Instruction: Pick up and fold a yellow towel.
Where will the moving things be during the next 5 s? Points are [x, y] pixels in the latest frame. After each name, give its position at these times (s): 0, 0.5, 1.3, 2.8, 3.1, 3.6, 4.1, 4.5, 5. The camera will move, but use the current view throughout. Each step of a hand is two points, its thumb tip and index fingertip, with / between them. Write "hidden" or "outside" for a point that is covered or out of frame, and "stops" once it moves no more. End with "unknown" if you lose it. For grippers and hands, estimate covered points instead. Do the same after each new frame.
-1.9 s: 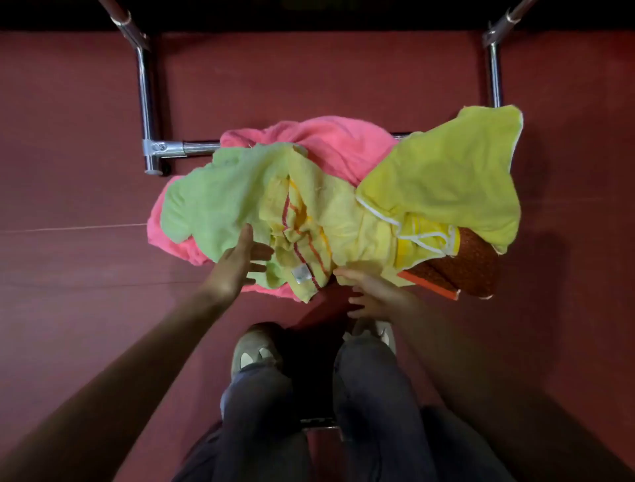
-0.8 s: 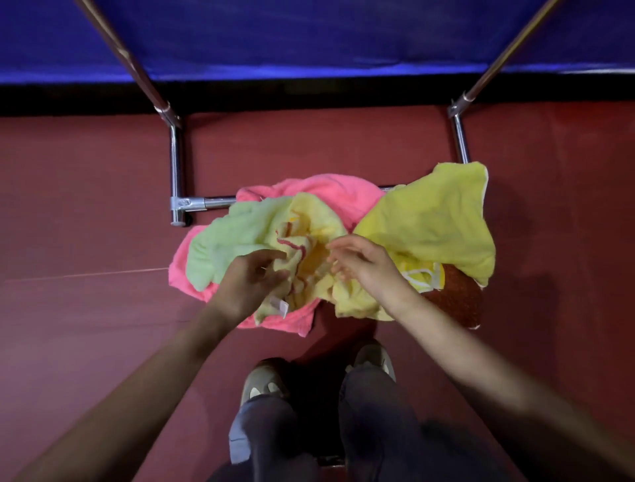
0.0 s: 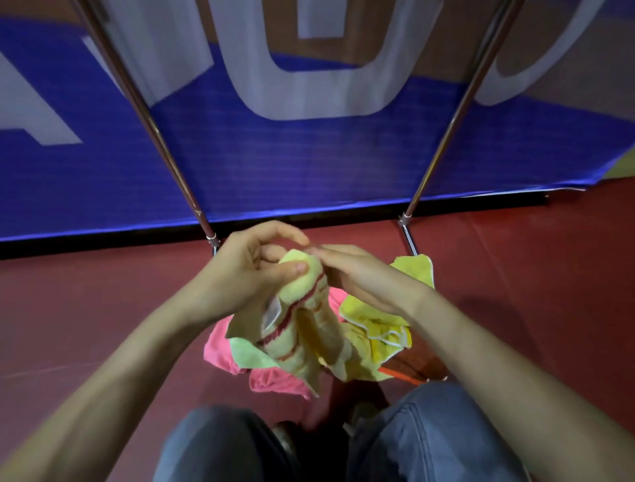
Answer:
pale yellow towel with red and orange stripes: [303, 323] [339, 413] outside outside outside outside outside outside outside
left hand: [315, 271]/[311, 250] [329, 328]/[338, 278] [319, 471]/[340, 446] unknown
right hand: [305, 251]/[286, 259] [321, 311]/[312, 330] [463, 415]/[507, 398] outside/[631, 239] outside/[632, 219] outside/[598, 246] [348, 369]/[371, 444] [418, 337]/[262, 378] [343, 415]/[285, 433]

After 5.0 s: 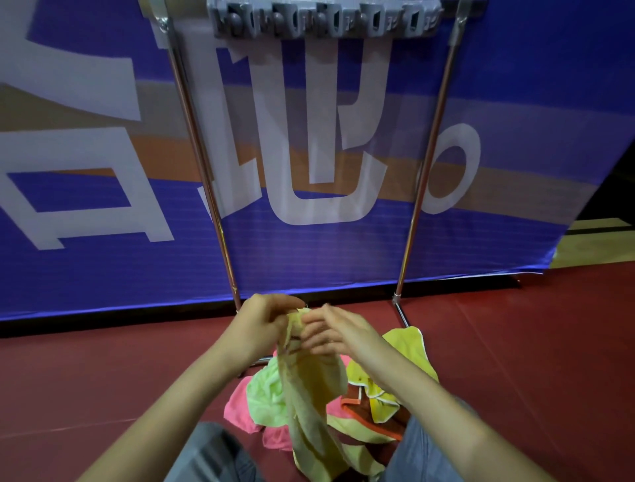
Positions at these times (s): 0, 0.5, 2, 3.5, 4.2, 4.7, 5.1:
pale yellow towel with red and orange stripes: [313, 393] [320, 394] [329, 380] [314, 386] [311, 391] [307, 376] [299, 358]
left hand: [282, 311]/[303, 297] [282, 310]/[313, 309] [279, 304]/[280, 309] [293, 296]/[310, 290] [310, 294]/[300, 295] [306, 251]/[299, 262] [260, 221]/[252, 239]
right hand: [317, 307]/[298, 319] [338, 354]/[354, 357] [374, 286]/[379, 282] [329, 301]/[324, 280] [313, 321]/[304, 315] [324, 379]/[311, 360] [326, 391]/[318, 386]

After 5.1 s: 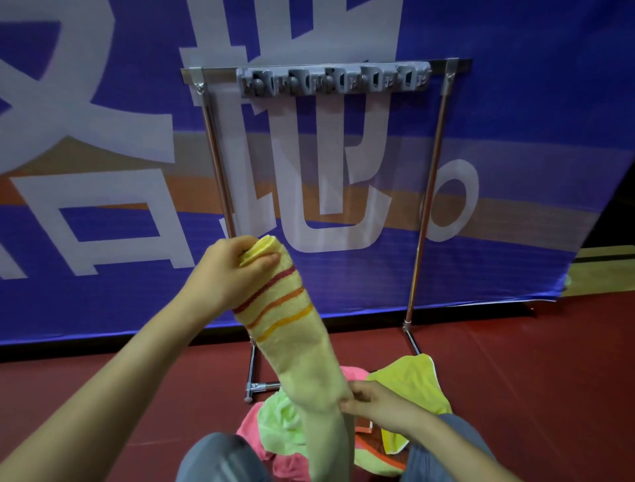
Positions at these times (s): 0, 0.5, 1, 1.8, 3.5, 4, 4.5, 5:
pale yellow towel with red and orange stripes: [310, 368] [327, 390] [332, 396] [367, 365] [228, 81] [245, 110] [268, 159] [268, 159]
left hand: [278, 248]/[271, 263] [300, 310]/[305, 307] [345, 299]/[330, 332] [337, 238]/[377, 270] unknown
right hand: [335, 404]/[327, 400] [329, 352]/[320, 353] [326, 339]/[322, 345] [356, 250]/[337, 267] [242, 57]/[241, 73] [248, 69]/[250, 88] [278, 157]/[277, 161] [341, 351]/[343, 359]

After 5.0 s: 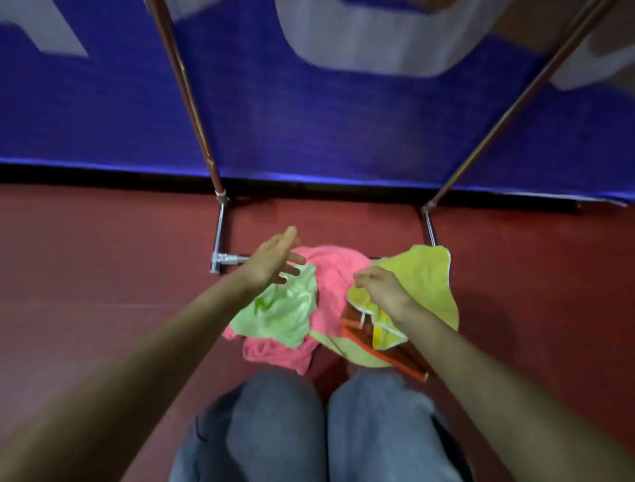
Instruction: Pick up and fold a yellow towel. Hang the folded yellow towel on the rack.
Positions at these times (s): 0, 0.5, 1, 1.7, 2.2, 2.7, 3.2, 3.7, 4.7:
bright yellow towel with white trim: [417, 288] [417, 288] [413, 304] [347, 283] [309, 271] [370, 342] [378, 339] [388, 340] [319, 304]
left hand: [293, 222]/[305, 238] [297, 292]/[304, 309] [316, 304]/[323, 321] [387, 224]/[394, 226] [364, 144]/[347, 188] [467, 362]/[459, 258] unknown
right hand: [358, 280]/[357, 290] [375, 346]/[364, 344] [367, 333]/[363, 322] [399, 187]/[375, 205] [400, 318]/[368, 287] [508, 299]/[565, 358] unknown

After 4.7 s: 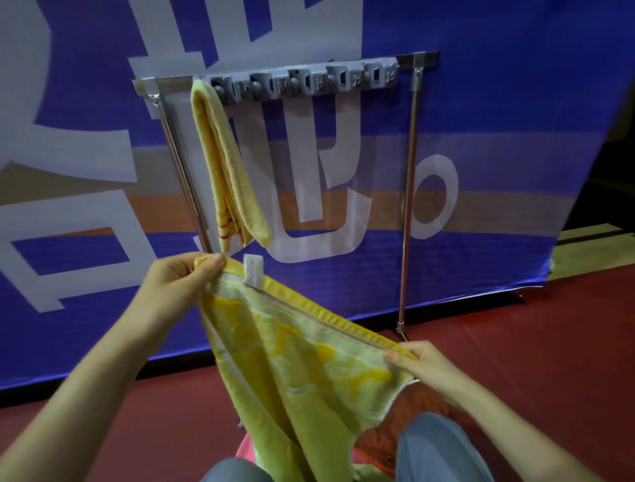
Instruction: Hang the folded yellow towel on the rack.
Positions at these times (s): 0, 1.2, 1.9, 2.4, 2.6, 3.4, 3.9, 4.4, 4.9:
bright yellow towel with white trim: [303, 373] [337, 402] [328, 399] [320, 389] [325, 373] [321, 380] [325, 411] [315, 412] [311, 405]
left hand: [223, 253]/[241, 271] [320, 331]/[339, 346] [308, 337]/[325, 345] [281, 325]/[269, 347] [269, 298]/[263, 313] [264, 289]/[275, 299] [298, 318]/[312, 321] [308, 333]/[319, 327] [295, 328]/[301, 327]
right hand: [380, 354]/[381, 366] [340, 311]/[321, 341] [326, 354]/[328, 355] [364, 348]/[374, 348] [365, 305]/[368, 307] [365, 270]/[373, 270] [316, 323]/[326, 323] [328, 299]/[301, 330] [325, 334]/[324, 334]

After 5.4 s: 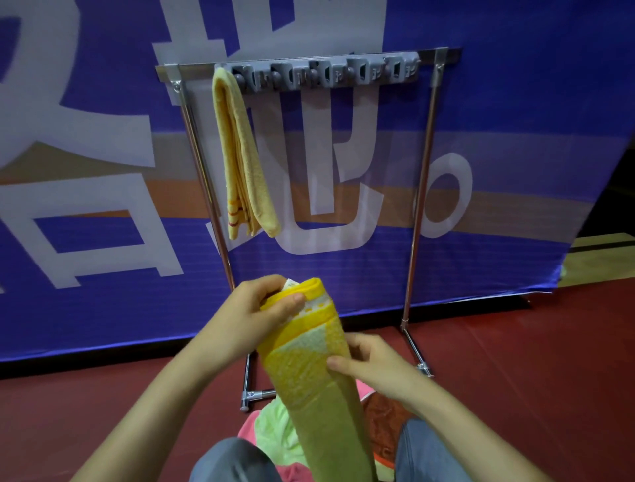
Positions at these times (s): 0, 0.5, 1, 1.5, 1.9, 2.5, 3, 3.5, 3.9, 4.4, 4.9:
bright yellow towel with white trim: [317, 383] [303, 362] [311, 373] [343, 384] [312, 364] [349, 368] [354, 339] [356, 302] [351, 299] [339, 219] [300, 143]
left hand: [312, 294]/[299, 307] [290, 247]/[289, 259] [236, 292]/[223, 304] [338, 272]/[323, 311] [289, 261]/[282, 295] [330, 277]/[351, 289] [324, 283]/[335, 302] [313, 233]/[335, 247] [333, 213]/[357, 223] [338, 138]/[355, 155] [253, 39]/[283, 58]
right hand: [319, 358]/[314, 343] [317, 375]/[311, 365] [326, 350]/[319, 352] [325, 308]/[311, 318] [345, 324]/[333, 354] [340, 275]/[311, 296] [366, 265]/[359, 291] [357, 191]/[367, 227] [346, 208]/[319, 228] [352, 145]/[330, 149] [289, 47]/[281, 62]

